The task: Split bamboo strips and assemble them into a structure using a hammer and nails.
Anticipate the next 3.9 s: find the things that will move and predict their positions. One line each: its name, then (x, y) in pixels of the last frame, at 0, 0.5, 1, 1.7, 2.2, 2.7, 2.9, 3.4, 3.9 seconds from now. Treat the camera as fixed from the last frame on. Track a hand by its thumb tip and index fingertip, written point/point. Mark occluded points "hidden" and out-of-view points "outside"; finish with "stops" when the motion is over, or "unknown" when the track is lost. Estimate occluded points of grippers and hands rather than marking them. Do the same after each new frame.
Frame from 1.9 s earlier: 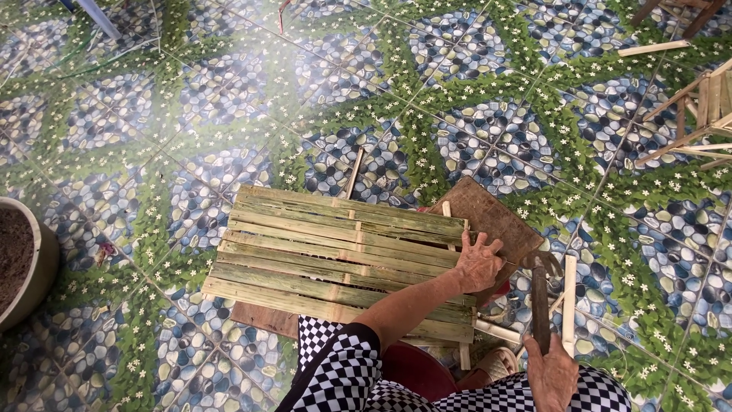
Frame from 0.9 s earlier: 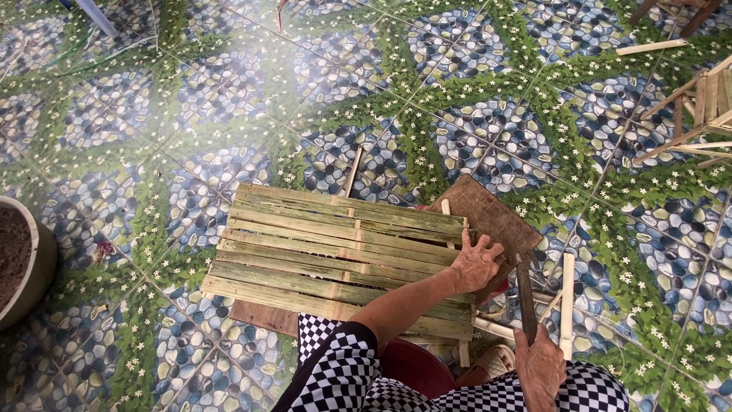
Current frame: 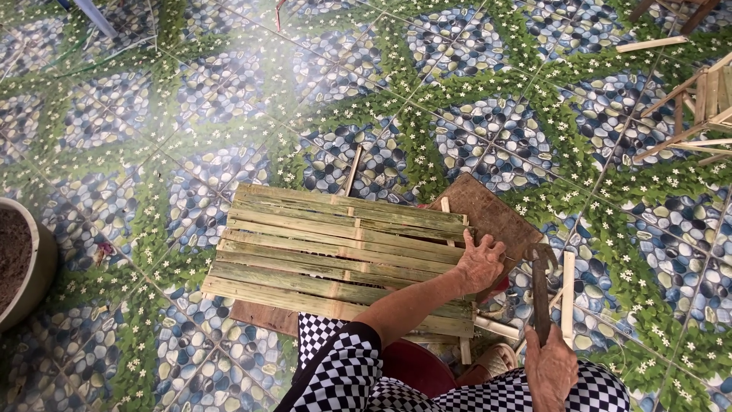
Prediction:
claw hammer with dark handle: (540, 288) (543, 286) (543, 287) (533, 290) (532, 289) (529, 290) (532, 287) (556, 303) (556, 303)
left hand: (494, 270)/(492, 270) (493, 271)/(494, 270) (493, 272)/(492, 272) (494, 272)/(494, 267) (494, 272)/(494, 268) (494, 272)/(492, 273) (495, 273)/(493, 272) (501, 264)/(508, 262) (498, 251)/(511, 237)
right hand: (526, 329)/(548, 333) (526, 328)/(547, 331) (526, 327)/(544, 333) (522, 328)/(535, 334) (518, 325)/(539, 331) (521, 326)/(537, 331) (521, 323)/(539, 330) (533, 338)/(558, 347) (535, 334)/(541, 346)

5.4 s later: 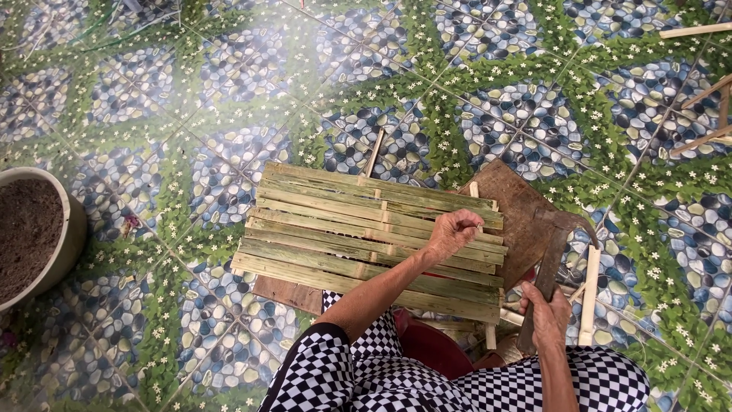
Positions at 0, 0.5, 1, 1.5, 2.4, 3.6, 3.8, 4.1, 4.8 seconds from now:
claw hammer with dark handle: (548, 269) (554, 284) (537, 300) (533, 301) (519, 294) (534, 232) stops
left hand: (474, 228)/(480, 226) (467, 242)/(483, 242) (468, 243)/(485, 242) (479, 245)/(488, 241) (467, 227)/(470, 229) (464, 251)/(462, 254) stops
right hand: (524, 283)/(533, 284) (530, 307)/(538, 301) (514, 323)/(521, 321) (511, 325)/(517, 323) (504, 317)/(506, 320) (519, 244)/(523, 238) (499, 240)/(504, 245) (491, 238)/(500, 241) (491, 241)/(497, 245)

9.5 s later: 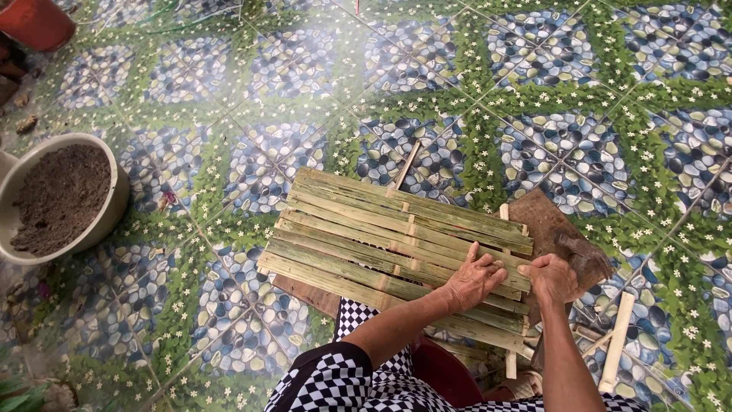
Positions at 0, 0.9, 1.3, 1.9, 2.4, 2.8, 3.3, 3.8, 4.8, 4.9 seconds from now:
left hand: (498, 278)/(498, 277) (509, 259)/(510, 259) (507, 263)/(508, 264) (506, 268)/(506, 268) (504, 268)/(507, 266) (507, 268)/(507, 266) (512, 253)/(513, 248) (505, 251)/(509, 249) (501, 255)/(498, 255) (502, 256)/(497, 255)

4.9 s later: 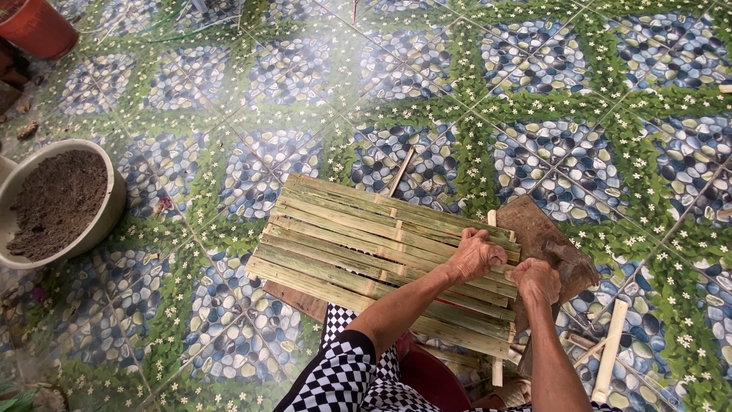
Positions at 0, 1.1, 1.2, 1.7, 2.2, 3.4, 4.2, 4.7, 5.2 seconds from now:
claw hammer with dark handle: (560, 278) (560, 278) (560, 278) (560, 278) (560, 278) (557, 314) (527, 305) (533, 302) (535, 304)
left hand: (494, 265)/(489, 264) (498, 266)/(495, 263) (495, 266)/(494, 263) (499, 265)/(496, 264) (504, 264)/(500, 263) (492, 268)/(506, 260) stops
right hand: (518, 278)/(510, 273) (518, 278)/(510, 272) (518, 278)/(510, 273) (518, 276)/(510, 272) (516, 276)/(511, 272) (536, 323)/(559, 320) (515, 332)/(547, 315) (520, 329)/(548, 315) (523, 332)/(553, 318)

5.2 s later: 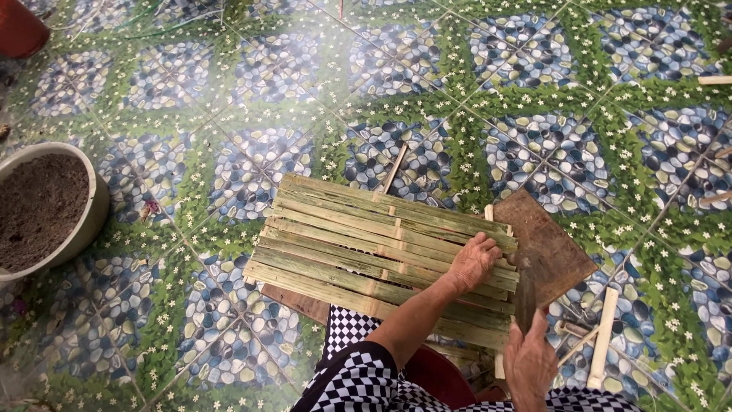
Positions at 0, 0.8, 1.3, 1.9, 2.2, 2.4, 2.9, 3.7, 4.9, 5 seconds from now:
claw hammer with dark handle: (525, 298) (524, 298) (524, 300) (553, 304) (526, 297) (528, 300) (553, 303) (556, 310) (543, 284) (537, 302)
left hand: (486, 261)/(495, 257) (488, 263)/(495, 261) (489, 260)/(493, 261) (485, 264)/(484, 260) (475, 269)/(483, 257) (477, 263)/(486, 254) (471, 264)/(479, 261) (477, 268)/(479, 257) (480, 291)/(476, 262) (482, 291)/(476, 263)
right hand: (514, 326)/(542, 311) (512, 325)/(538, 314) (511, 326)/(540, 311) (530, 322)/(552, 321) (518, 320)/(542, 312) (514, 323)/(541, 314) (531, 314)/(549, 313) (539, 316)/(541, 313) (528, 284)/(543, 293) (519, 298)/(534, 301)

